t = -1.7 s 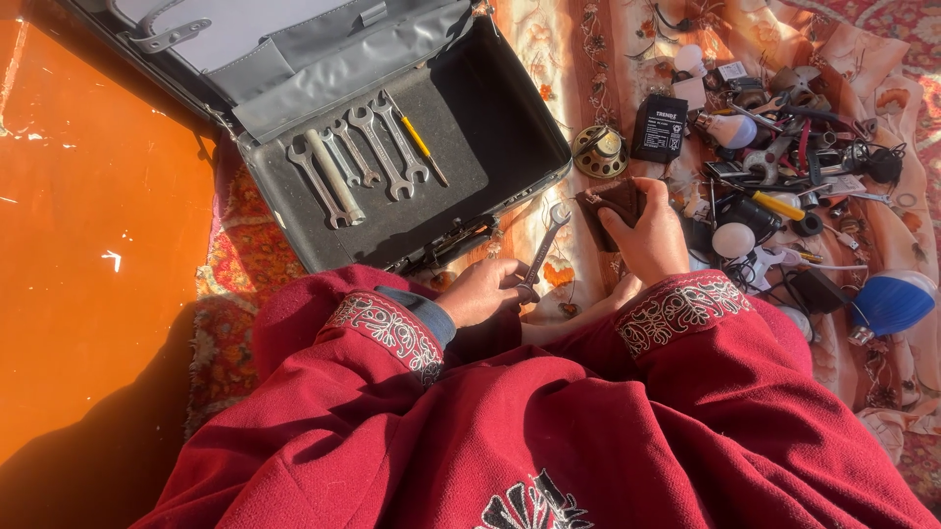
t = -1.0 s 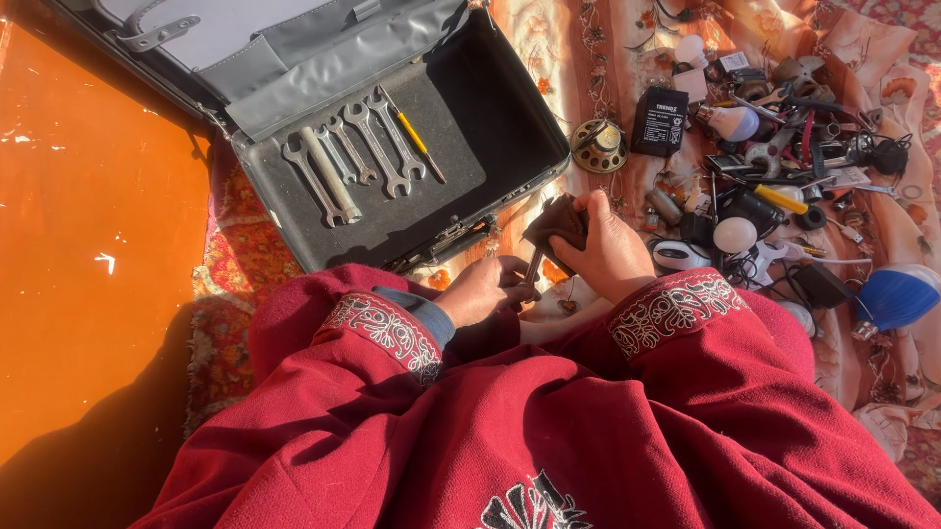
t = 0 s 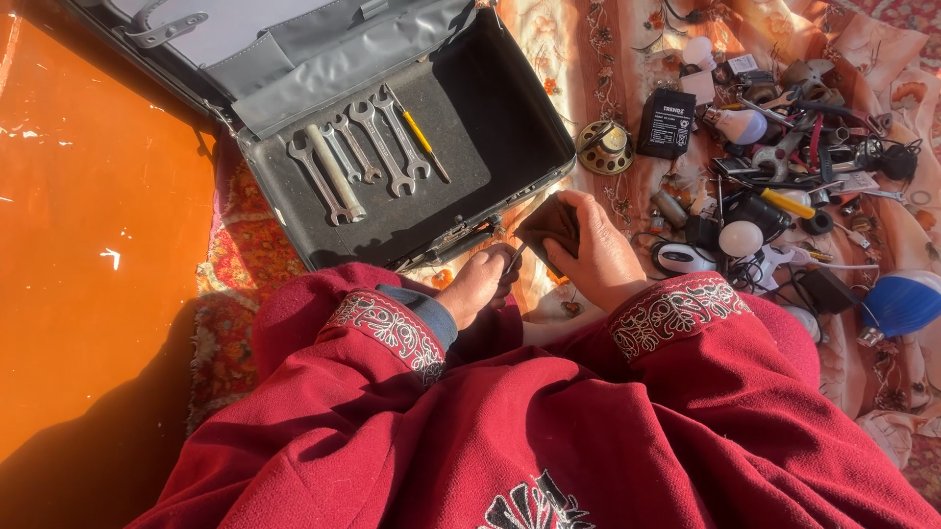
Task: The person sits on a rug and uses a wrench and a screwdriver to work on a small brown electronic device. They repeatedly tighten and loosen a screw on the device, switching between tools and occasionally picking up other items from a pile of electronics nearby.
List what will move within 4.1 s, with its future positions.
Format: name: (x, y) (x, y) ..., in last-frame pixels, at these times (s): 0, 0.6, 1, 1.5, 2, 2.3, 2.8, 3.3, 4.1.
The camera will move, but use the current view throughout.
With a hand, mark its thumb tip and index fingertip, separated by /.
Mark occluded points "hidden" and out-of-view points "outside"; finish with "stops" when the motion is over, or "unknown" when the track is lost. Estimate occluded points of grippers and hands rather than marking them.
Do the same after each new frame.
small steel open-end wrench: (519, 253) (521, 224) (541, 257) (523, 227) (543, 250) (522, 228) (535, 256) (529, 233) (543, 245)
flat brown rectangular pad: (548, 229) (574, 214) (564, 213) (576, 217) (582, 215) (590, 214) (559, 222) (585, 217) (593, 209)
left hand: (508, 261)/(521, 267) (516, 253)/(530, 263) (538, 278)/(551, 287) (526, 259)/(540, 250) (544, 284)/(555, 274) (529, 266)/(540, 247) (541, 288)/(548, 262) (533, 276)/(542, 256) (541, 293)/(551, 270)
right hand: (547, 244)/(564, 197) (565, 225)/(592, 176) (561, 229)/(583, 178) (569, 222)/(582, 163) (577, 213)/(579, 190) (584, 211)/(589, 187) (555, 235)/(555, 212) (577, 213)/(584, 192) (582, 207)/(592, 182)

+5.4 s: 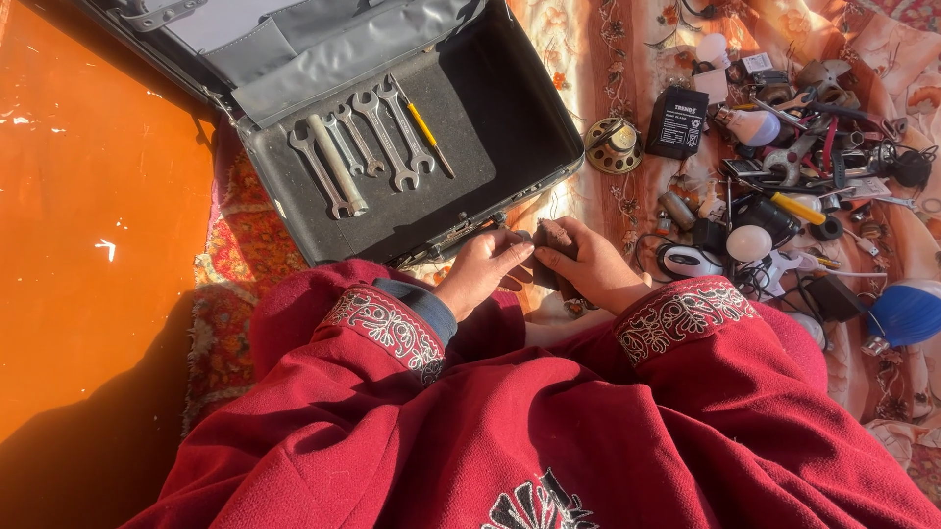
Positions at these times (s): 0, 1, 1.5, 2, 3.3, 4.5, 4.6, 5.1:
small steel open-end wrench: (523, 242) (481, 216) (510, 203) (540, 222) hidden hidden (517, 239) (533, 224)
flat brown rectangular pad: (553, 253) (558, 274) (565, 247) (536, 257) (540, 246) (538, 243) (549, 234) (644, 183)
left hand: (534, 244)/(531, 248) (441, 185)/(443, 177) (498, 221)/(486, 211) (525, 266)/(534, 247) (512, 229)/(530, 239) (516, 248)/(533, 234) (516, 247)/(531, 231) (513, 241)/(527, 231)
right hand: (538, 251)/(542, 239) (546, 279)/(556, 265) (558, 231)/(581, 212) (531, 266)/(528, 238) (538, 250)/(533, 228) (540, 247)/(535, 227) (550, 241)/(544, 217) (631, 183)/(651, 148)

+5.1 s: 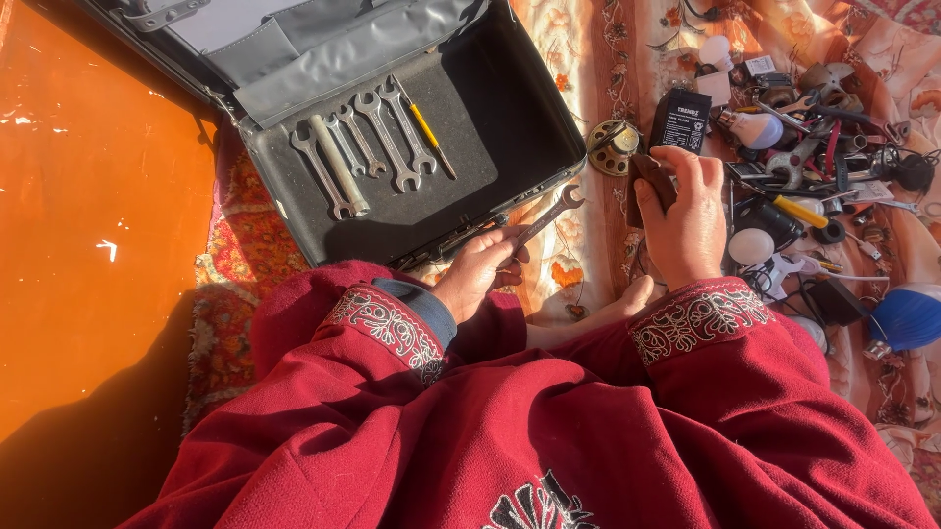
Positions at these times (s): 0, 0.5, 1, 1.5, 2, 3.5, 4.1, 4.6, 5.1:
small steel open-end wrench: (538, 225) (537, 224) (535, 224) (534, 224) (534, 223) (398, 115) stops
flat brown rectangular pad: (650, 185) (544, 241) (631, 199) (538, 248) (608, 215) hidden hidden hidden (598, 260)
left hand: (517, 242)/(531, 232) (523, 252)/(541, 236) (510, 234)/(524, 227) (512, 247)/(527, 227) (511, 242)/(525, 218) (411, 150)/(404, 131) (416, 151)/(401, 137) (428, 138)/(409, 124) (565, 209)/(577, 199)
right hand: (637, 185)/(658, 150) (555, 245)/(539, 225) (622, 206)/(626, 175) (546, 254)/(531, 233) (608, 224)/(608, 199) (413, 143)/(419, 138) (413, 146)/(414, 135) (440, 162)/(437, 141) (641, 238)/(634, 221)

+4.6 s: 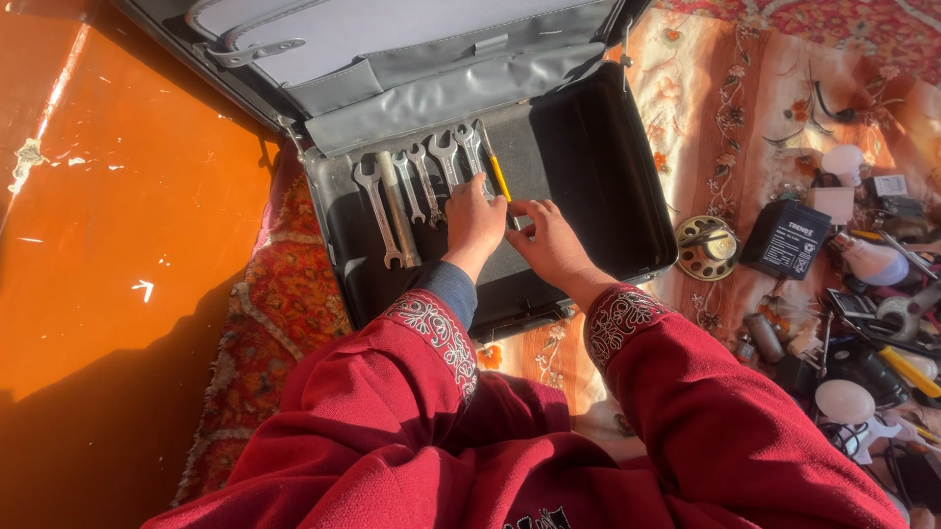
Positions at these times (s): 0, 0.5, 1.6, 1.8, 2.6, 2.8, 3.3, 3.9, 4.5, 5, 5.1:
flat brown rectangular pad: hidden (662, 378) (662, 378) (662, 378) (662, 378) (662, 378) (615, 344) (683, 376) (705, 333) (874, 339) (773, 346)
large flat wrench with hexagonal hole: (940, 315) (940, 315) outside outside (741, 409) (698, 380) (678, 340) (663, 323) (680, 379) (686, 351) (676, 342)
left hand: (500, 200)/(482, 178) (642, 324)/(657, 313) (727, 377)/(739, 375) (734, 380)/(746, 378) (648, 362)/(654, 349) (642, 366)/(638, 361) (634, 333)/(630, 350) (623, 336)/(631, 338) (650, 372)/(657, 385) (649, 352)/(656, 364) (639, 346)/(651, 346)
right hand: (510, 234)/(510, 208) (728, 386)/(720, 358) (895, 325)/(929, 320) (895, 330)/(908, 330) (777, 402)/(773, 395) (763, 340)/(781, 314) (623, 348)/(629, 331) (669, 367)/(697, 335) (697, 339)/(700, 302) (835, 326)/(913, 305) (738, 346)/(786, 318)

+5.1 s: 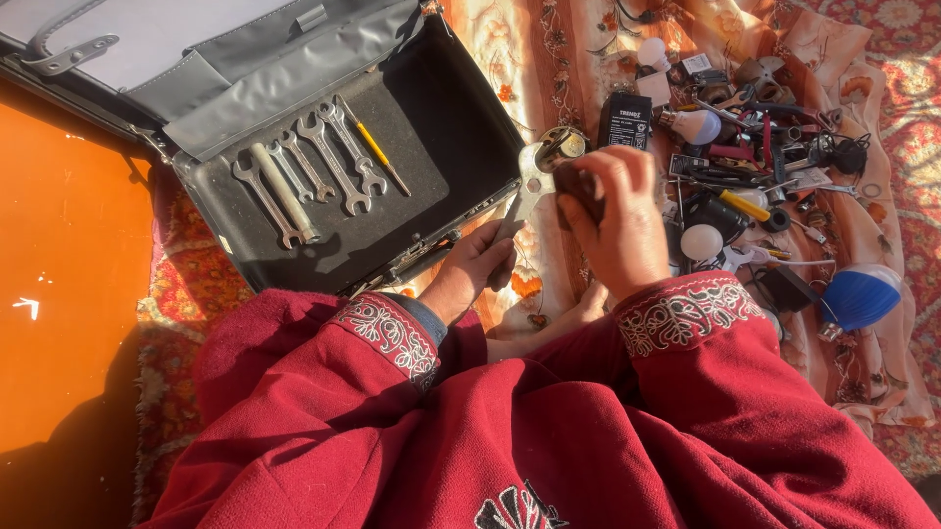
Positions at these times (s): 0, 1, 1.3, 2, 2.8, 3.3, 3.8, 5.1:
flat brown rectangular pad: (578, 187) (638, 145) (569, 195) (585, 172) (544, 195) (665, 158) (542, 205) (518, 215)
left hand: (509, 240)/(519, 237) (517, 246)/(530, 228) (480, 206)/(520, 210) (469, 203)/(520, 213) (477, 208)/(528, 226) (482, 226)/(503, 235) (513, 243)/(513, 230) (509, 242)/(522, 226)
right hand: (560, 200)/(579, 160) (628, 145)/(641, 114) (569, 209)/(561, 173) (589, 184)/(579, 158) (548, 207)/(532, 187) (663, 160)/(666, 128) (546, 216)/(531, 193) (528, 226)/(505, 209)

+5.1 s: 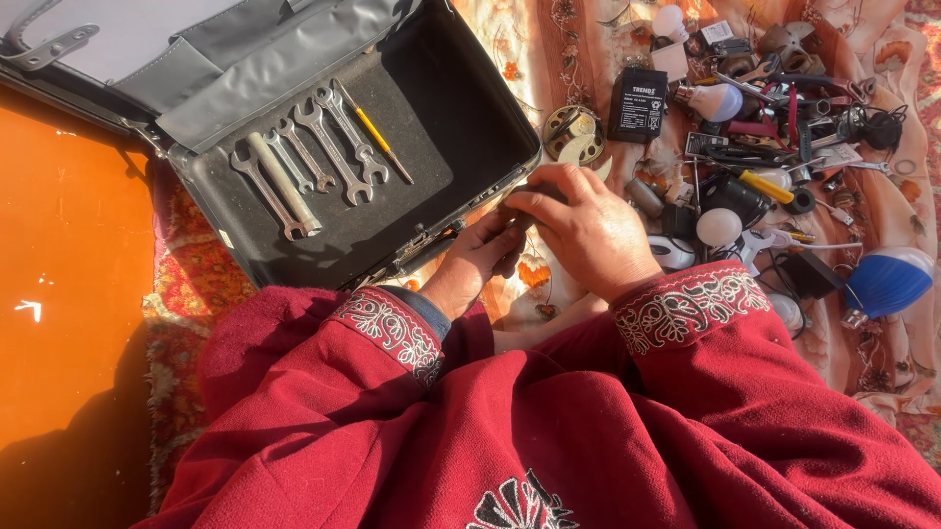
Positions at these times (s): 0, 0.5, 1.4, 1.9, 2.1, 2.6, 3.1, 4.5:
flat brown rectangular pad: (526, 207) (671, 140) (611, 158) (497, 231) (509, 223) (635, 154) (503, 233) (549, 199)
large flat wrench with hexagonal hole: (525, 217) (526, 202) (523, 204) (529, 189) (530, 209) (530, 214) (532, 210) (508, 212)
left hand: (518, 230)/(531, 213) (511, 225)/(521, 199) (491, 206)/(515, 195) (474, 196)/(515, 201) (474, 197)/(520, 212) (483, 202)/(523, 209) (472, 200)/(517, 214) (471, 192)/(514, 200)
right hand: (538, 215)/(513, 198) (658, 149)/(657, 114) (613, 170)/(602, 139) (521, 239)/(493, 227) (531, 230)/(504, 216) (632, 167)/(624, 134) (525, 247)/(494, 235) (555, 211)/(531, 186)

